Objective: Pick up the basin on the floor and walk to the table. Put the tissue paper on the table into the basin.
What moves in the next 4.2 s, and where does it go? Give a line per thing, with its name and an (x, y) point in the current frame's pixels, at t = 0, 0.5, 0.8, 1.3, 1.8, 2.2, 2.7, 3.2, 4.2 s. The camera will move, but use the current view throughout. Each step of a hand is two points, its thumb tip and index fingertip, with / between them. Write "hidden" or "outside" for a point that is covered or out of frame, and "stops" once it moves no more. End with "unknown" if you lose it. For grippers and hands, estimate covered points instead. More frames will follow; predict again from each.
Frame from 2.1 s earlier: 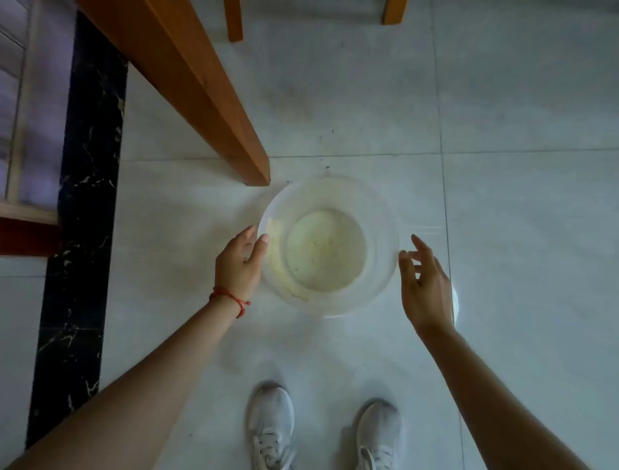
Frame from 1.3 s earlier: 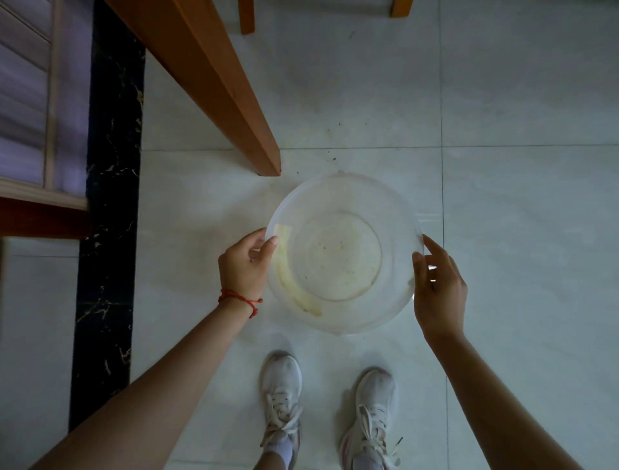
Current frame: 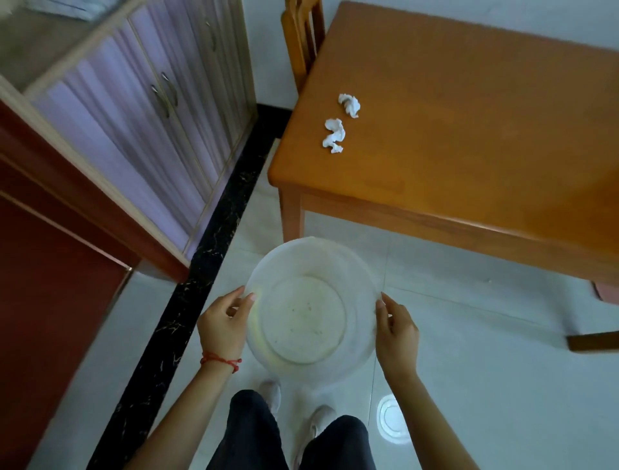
translucent plastic basin: (312, 311) (233, 286) (174, 241) (166, 170) (200, 110) (227, 93) (236, 97) (240, 98) (245, 107)
left hand: (251, 294)/(245, 285) (161, 273)/(162, 269) (106, 221)/(111, 222) (108, 150)/(114, 155) (151, 86)/(155, 94) (198, 64)/(201, 69) (221, 66)/(223, 71) (224, 65)/(227, 75) (226, 70)/(229, 80)
right hand: (380, 301)/(376, 292) (303, 263)/(300, 254) (242, 224)/(242, 219) (223, 155)/(217, 158) (248, 105)/(249, 109) (267, 102)/(270, 105) (269, 110)/(273, 114) (278, 114)/(282, 116) (325, 122)/(332, 122)

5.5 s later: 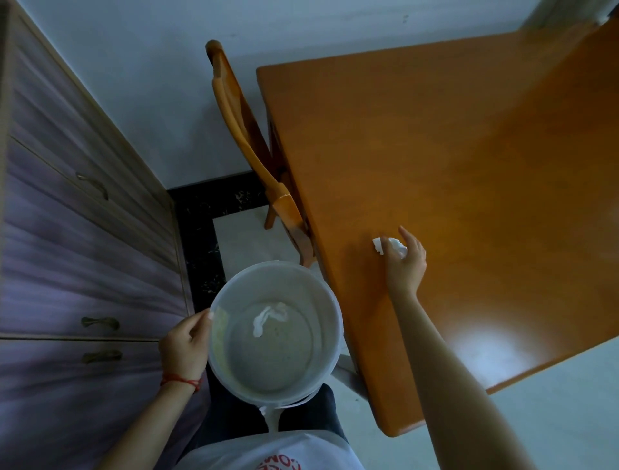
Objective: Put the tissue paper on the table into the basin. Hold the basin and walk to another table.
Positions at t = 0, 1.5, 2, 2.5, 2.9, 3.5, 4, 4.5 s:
translucent plastic basin: (276, 333) (245, 355) (256, 401) outside outside outside outside outside
long twisted white tissue: (267, 315) (236, 338) (247, 382) (256, 462) outside outside outside outside
crumpled white tissue: (390, 246) (250, 367) (263, 413) outside outside outside outside outside
left hand: (211, 312)/(210, 310) (174, 334)/(183, 342) (182, 382)/(186, 386) outside outside outside outside outside
right hand: (385, 237)/(398, 227) (306, 337)/(321, 320) (326, 371)/(323, 360) (340, 444)/(335, 428) outside outside outside outside

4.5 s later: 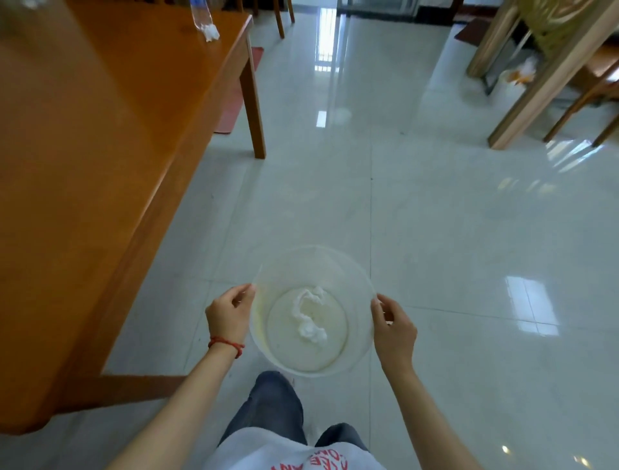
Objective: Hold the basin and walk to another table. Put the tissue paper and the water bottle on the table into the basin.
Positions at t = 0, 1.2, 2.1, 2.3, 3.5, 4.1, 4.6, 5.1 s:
translucent plastic basin: (312, 311) (341, 96) (312, 29) (307, 25) (274, 33) (270, 41) stops
long twisted white tissue: (304, 298) (335, 90) (306, 25) (302, 22) (267, 34) (262, 43) stops
crumpled white tissue: (312, 331) (342, 103) (314, 35) (311, 30) (281, 35) (277, 42) stops
left hand: (252, 285)/(248, 284) (305, 80)/(301, 85) (282, 21)/(279, 26) (278, 20)/(276, 26) (255, 39)/(267, 40) (254, 50)/(262, 55) (255, 46)/(261, 60) (255, 54)/(262, 59)
right hand: (375, 300)/(373, 296) (380, 86)/(378, 88) (339, 19)/(339, 23) (332, 13)/(331, 17) (274, 20)/(272, 25) (248, 13)/(246, 18) (210, 31)/(200, 30) (217, 29)/(212, 33)

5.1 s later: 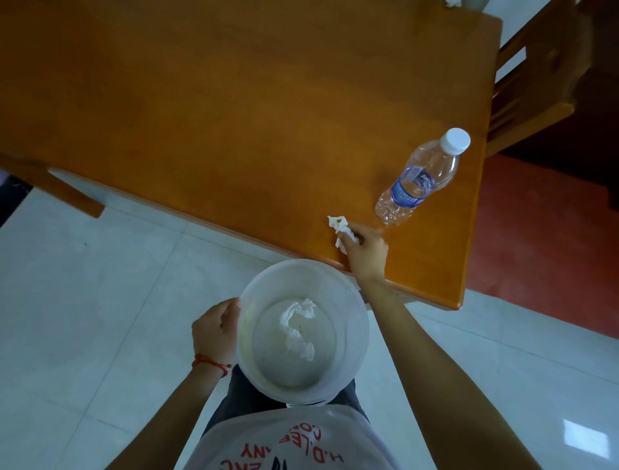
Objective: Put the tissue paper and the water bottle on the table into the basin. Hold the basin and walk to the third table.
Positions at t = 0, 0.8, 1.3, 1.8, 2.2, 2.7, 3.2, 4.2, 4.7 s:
translucent plastic basin: (303, 331) (305, 334) (305, 334) (306, 335) (302, 337) (302, 351) (323, 406) outside outside
long twisted white tissue: (293, 311) (306, 313) (306, 313) (306, 314) hidden hidden hidden hidden hidden
crumpled white tissue: (301, 348) (303, 353) (304, 353) (304, 355) (306, 361) (309, 369) (324, 428) outside outside
crumpled white tissue wad: (341, 232) (296, 327) (296, 328) (296, 328) (302, 335) (310, 344) (332, 400) hidden hidden
clear water bottle with blue label: (417, 181) (417, 181) (392, 195) (367, 209) (304, 329) (290, 334) (314, 382) outside outside
left hand: (237, 298)/(244, 313) (237, 302)/(243, 320) (238, 304)/(243, 325) (238, 304)/(244, 319) (236, 305)/(238, 329) (238, 311)/(243, 317) (274, 345)/(266, 364) outside outside
right hand: (341, 230)/(346, 222) (374, 239)/(400, 223) unknown

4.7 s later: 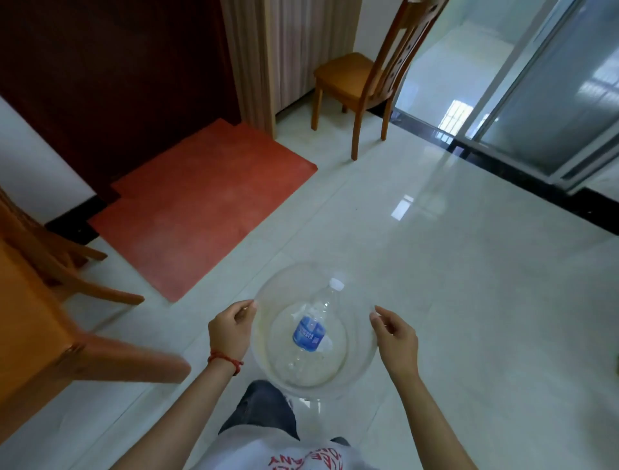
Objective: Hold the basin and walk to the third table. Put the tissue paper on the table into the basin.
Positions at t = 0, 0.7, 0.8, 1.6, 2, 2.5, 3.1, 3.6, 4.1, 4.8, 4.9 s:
translucent plastic basin: (313, 329) (266, 194) (256, 182) (129, 116) (88, 84) (44, 71) outside outside outside stops
crumpled white tissue: (325, 344) (280, 197) (271, 183) (143, 116) (103, 83) (57, 67) outside outside outside outside outside
crumpled white tissue wad: hidden hidden hidden (115, 115) (76, 84) (31, 73) outside outside outside outside outside
clear water bottle with blue label: (310, 330) (265, 191) (255, 179) (124, 111) (85, 79) (38, 64) outside outside outside outside outside
left hand: (254, 302)/(253, 301) (212, 194)/(219, 206) (203, 183)/(212, 199) (73, 121)/(82, 133) (39, 93)/(48, 102) outside outside outside outside outside outside
right hand: (374, 313)/(372, 307) (301, 165)/(298, 167) (288, 152)/(284, 153) (157, 90)/(150, 89) (109, 61)/(100, 56) (51, 46)/(48, 48) outside outside outside outside outside

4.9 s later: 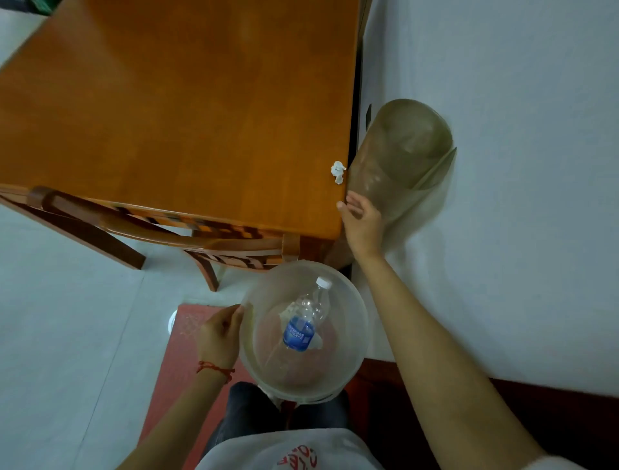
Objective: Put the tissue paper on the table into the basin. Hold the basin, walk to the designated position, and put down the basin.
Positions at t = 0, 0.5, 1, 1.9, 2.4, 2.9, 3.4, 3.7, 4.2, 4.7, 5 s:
translucent plastic basin: (303, 331) (306, 335) (308, 332) (305, 332) (295, 349) (208, 386) (17, 469) outside outside outside outside
crumpled white tissue: (315, 342) (317, 336) (318, 334) (312, 350) (309, 359) (227, 390) (43, 460) outside hidden hidden hidden
crumpled white tissue wad: (290, 314) (293, 309) (293, 307) (291, 314) (279, 334) (190, 375) outside outside outside outside hidden
clear water bottle with blue label: (300, 330) (301, 327) (302, 326) (299, 332) (291, 349) (206, 385) (14, 468) outside outside outside outside
small white tissue ball: (338, 172) (335, 171) (328, 187) (298, 334) (266, 365) (186, 405) outside outside outside outside outside
left hand: (242, 308)/(243, 306) (243, 312)/(244, 308) (249, 306)/(248, 305) (241, 310)/(243, 307) (227, 334)/(230, 329) (126, 397)/(132, 389) outside outside outside outside outside
right hand: (339, 203)/(348, 192) (322, 172)/(335, 157) (328, 188)/(327, 175) (307, 323)/(313, 291) (354, 330)/(354, 316) (266, 343)/(264, 326) (88, 390)/(87, 372) outside outside outside outside

